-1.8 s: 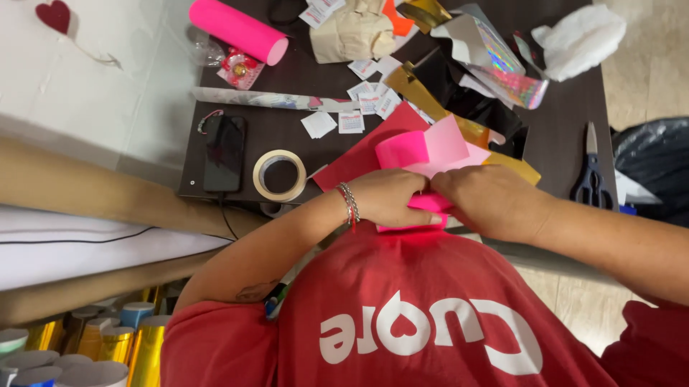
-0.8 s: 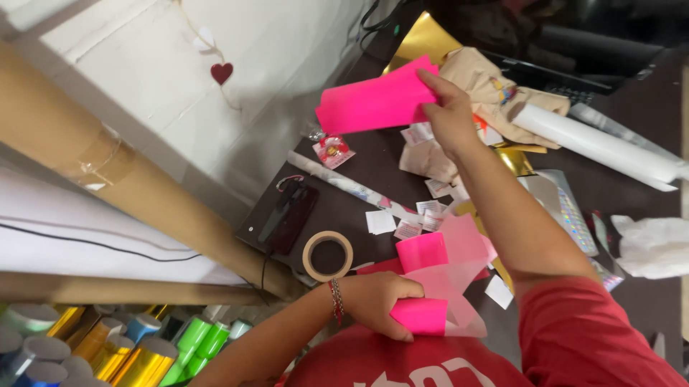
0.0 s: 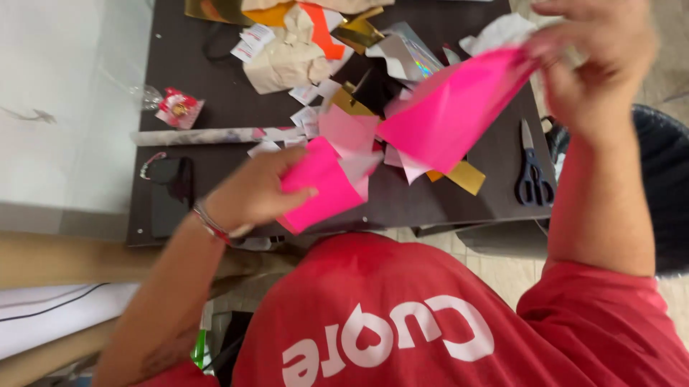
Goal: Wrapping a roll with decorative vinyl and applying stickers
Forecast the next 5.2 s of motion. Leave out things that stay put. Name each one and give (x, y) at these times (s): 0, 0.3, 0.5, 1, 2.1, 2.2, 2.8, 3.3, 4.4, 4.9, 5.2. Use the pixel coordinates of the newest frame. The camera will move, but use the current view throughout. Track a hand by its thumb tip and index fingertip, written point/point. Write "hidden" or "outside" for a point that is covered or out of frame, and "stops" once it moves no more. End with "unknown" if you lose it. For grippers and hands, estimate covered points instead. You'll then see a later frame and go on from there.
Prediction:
large pink vinyl sheet: (458, 111) (560, 85) (563, 168) (404, 113) (350, 182) (356, 186) (375, 172) (370, 191) (595, 317) outside outside
smaller pink vinyl sheet: (321, 185) (316, 116) (324, 86) (330, 155) hidden hidden hidden hidden hidden hidden hidden
left hand: (315, 191)/(322, 160) (302, 112)/(313, 26) (319, 71)/(329, 49) (376, 46)/(380, 47) (373, 153)/(384, 113) (379, 165)/(363, 147) (360, 161)/(348, 138) (371, 139)/(347, 113) (512, 225)/(524, 202) (558, 345)/(504, 291) (441, 365)/(429, 332)
right hand: (544, 34)/(530, 51) outside outside outside (392, 157)/(393, 135) (386, 166)/(394, 146) (385, 169)/(380, 150) (384, 136)/(391, 112) (551, 238)/(555, 215) (554, 292)/(541, 272) (492, 376)/(470, 334)

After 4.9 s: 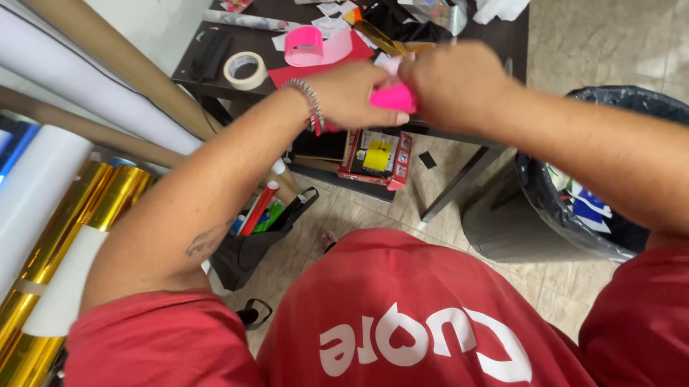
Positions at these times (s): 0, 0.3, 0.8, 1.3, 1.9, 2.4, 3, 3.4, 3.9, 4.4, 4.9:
large pink vinyl sheet: (394, 98) (359, 187) (312, 151) (295, 141) (299, 116) (356, 117) (400, 112) (393, 79) (383, 80) (367, 67) (352, 126)
curled pink vinyl strip: (309, 46) (309, 46) (309, 46) (337, 44) (400, 8) (357, 84) (416, 97) (420, 94) (391, 83) (383, 62) hidden
left hand: (407, 121)/(389, 96) (347, 195)/(348, 171) (304, 171)/(310, 164) (279, 152)/(292, 152) (296, 123)/(299, 110) (371, 128)/(370, 79) (395, 111)/(406, 95) (405, 82)/(396, 80) (381, 100)/(396, 73) (377, 63)/(380, 66) (373, 111)/(376, 87)
right hand: (421, 92)/(418, 80) (377, 194)/(373, 167) (308, 135)/(312, 136) (360, 28)/(353, 21) (445, 52)/outside (355, 77)/(355, 58) (423, 89)/(426, 78) (429, 87)/(435, 81) (399, 76)/(405, 67) (366, 78)/(378, 36) (379, 102)/(385, 102)

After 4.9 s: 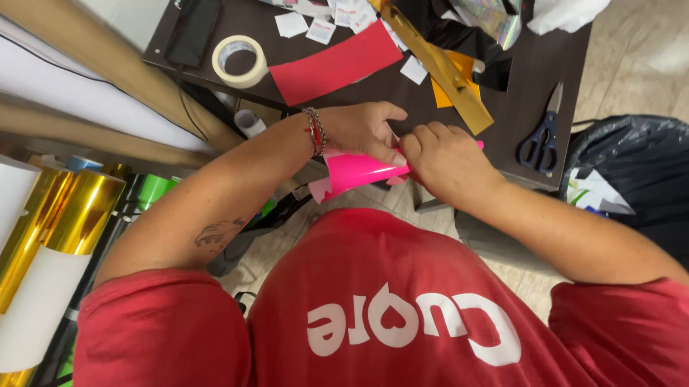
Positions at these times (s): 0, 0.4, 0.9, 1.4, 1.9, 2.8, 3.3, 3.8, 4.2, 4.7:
large pink vinyl sheet: (371, 170) (400, 183) (401, 199) (407, 192) (420, 178) (410, 174) (419, 169) (422, 155) (405, 145) (410, 144)
left hand: (401, 161)/(402, 114) (391, 186)/(385, 162) (396, 211)/(389, 185) (406, 203)/(397, 183) (423, 188)/(404, 169) (412, 190)/(400, 176) (429, 192)/(400, 180) (428, 183)/(405, 162) (405, 155)/(405, 135) (410, 168)/(393, 147)
right hand: (410, 150)/(417, 151) (395, 192)/(397, 165) (407, 220)/(409, 207) (427, 200)/(431, 184) (430, 191)/(442, 166) (424, 181)/(436, 163) (437, 169)/(447, 156) (435, 157)/(447, 141) (429, 172)/(439, 158) (431, 154)/(431, 134)

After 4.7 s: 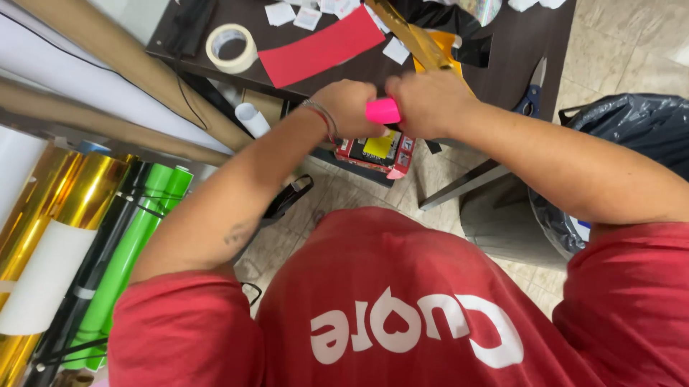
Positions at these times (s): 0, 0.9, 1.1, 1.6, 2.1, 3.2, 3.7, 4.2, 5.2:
large pink vinyl sheet: (382, 111) (369, 107) (339, 108) (268, 110) (205, 85) (232, 70) (238, 42) (254, 45) (285, 65)
masking tape roll: (231, 48) (231, 48) (231, 48) (231, 48) (231, 48) (224, 50) (225, 39) (239, 36) (246, 43)
strip of masking tape: hidden hidden hidden hidden hidden hidden (245, 43) (279, 58) (292, 77)
red vinyl strip: (321, 48) (321, 48) (321, 48) (321, 48) (324, 51) (347, 36) (331, 13) (334, 26) (334, 26)
left hand: (383, 134)/(367, 116) (365, 131)/(353, 102) (343, 138)/(334, 112) (275, 126)/(270, 115) (217, 94)/(222, 92) (224, 86)/(223, 69) (234, 57)/(227, 49) (254, 59)/(246, 49) (273, 81)/(275, 68)
right hand: (402, 120)/(403, 101) (386, 126)/(382, 116) (358, 115)/(354, 104) (285, 99)/(275, 85) (265, 83)/(267, 48) (264, 70)/(258, 40) (265, 52)/(257, 36) (300, 70)/(299, 54) (318, 78)/(332, 52)

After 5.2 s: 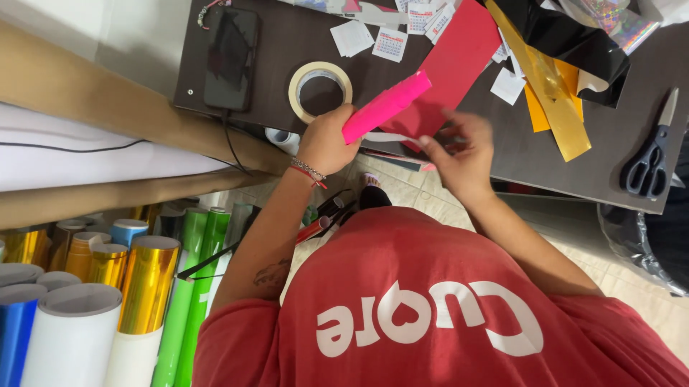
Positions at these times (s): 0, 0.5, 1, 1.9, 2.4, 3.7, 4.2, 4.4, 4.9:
large pink vinyl sheet: (371, 116) (356, 115) (366, 109) (365, 138) (364, 140) (340, 131) (305, 114) (303, 111) (417, 173)
strip of masking tape: (388, 138) (376, 161) (363, 188) (383, 142) (382, 144) (332, 128) (311, 129) (309, 131) hidden
left hand: (357, 138)/(357, 120) (355, 136)/(354, 117) (357, 135)/(356, 116) (359, 125)/(362, 128) (361, 132)/(366, 108) (345, 148)/(345, 118) (332, 156)/(337, 131) (328, 155)/(334, 138) (347, 115)/(353, 86)
right hand: (424, 140)/(446, 110) (366, 133)/(371, 137) (366, 188)/(364, 189) (384, 130)/(405, 120) (377, 130)/(408, 132) (343, 140)/(354, 115) (316, 118)/(330, 104) (307, 125)/(301, 116) (406, 144)/(402, 135)

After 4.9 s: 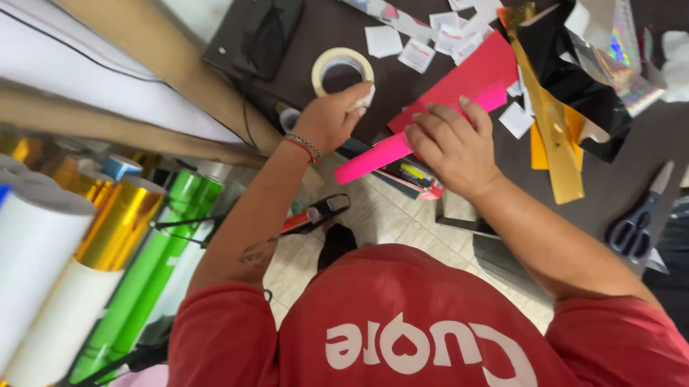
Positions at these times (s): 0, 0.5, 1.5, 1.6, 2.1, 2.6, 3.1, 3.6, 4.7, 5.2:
large pink vinyl sheet: (415, 140) (515, 293) (331, 331) (287, 346) (165, 366) (181, 383) hidden hidden hidden hidden
masking tape roll: (342, 77) (333, 94) stops
red vinyl strip: (461, 82) (461, 82) (461, 82) (461, 82) (461, 82) (461, 82) (465, 108) (462, 110) (453, 100) (472, 92)
black vinyl scrap: (576, 84) (576, 84) (576, 84) (576, 84) (576, 84) (576, 84) (576, 84) (576, 84) (575, 89) (544, 156)
left hand: (362, 109)/(373, 83) (367, 113)/(397, 96) (312, 303)/(291, 291) (296, 353)/(272, 343) outside outside (360, 218)/(362, 197) (418, 145)/(439, 137) (440, 153)/(446, 135) (471, 148)/(485, 142)
right hand: (410, 137)/(409, 128) (438, 255)/(433, 250) (353, 321)/(352, 296) (319, 334)/(315, 315) (206, 348)/(191, 332) (319, 315)/(312, 304) (416, 201)/(452, 151) (484, 161)/(489, 143) (580, 148)/(605, 132) (647, 181)/(632, 172)

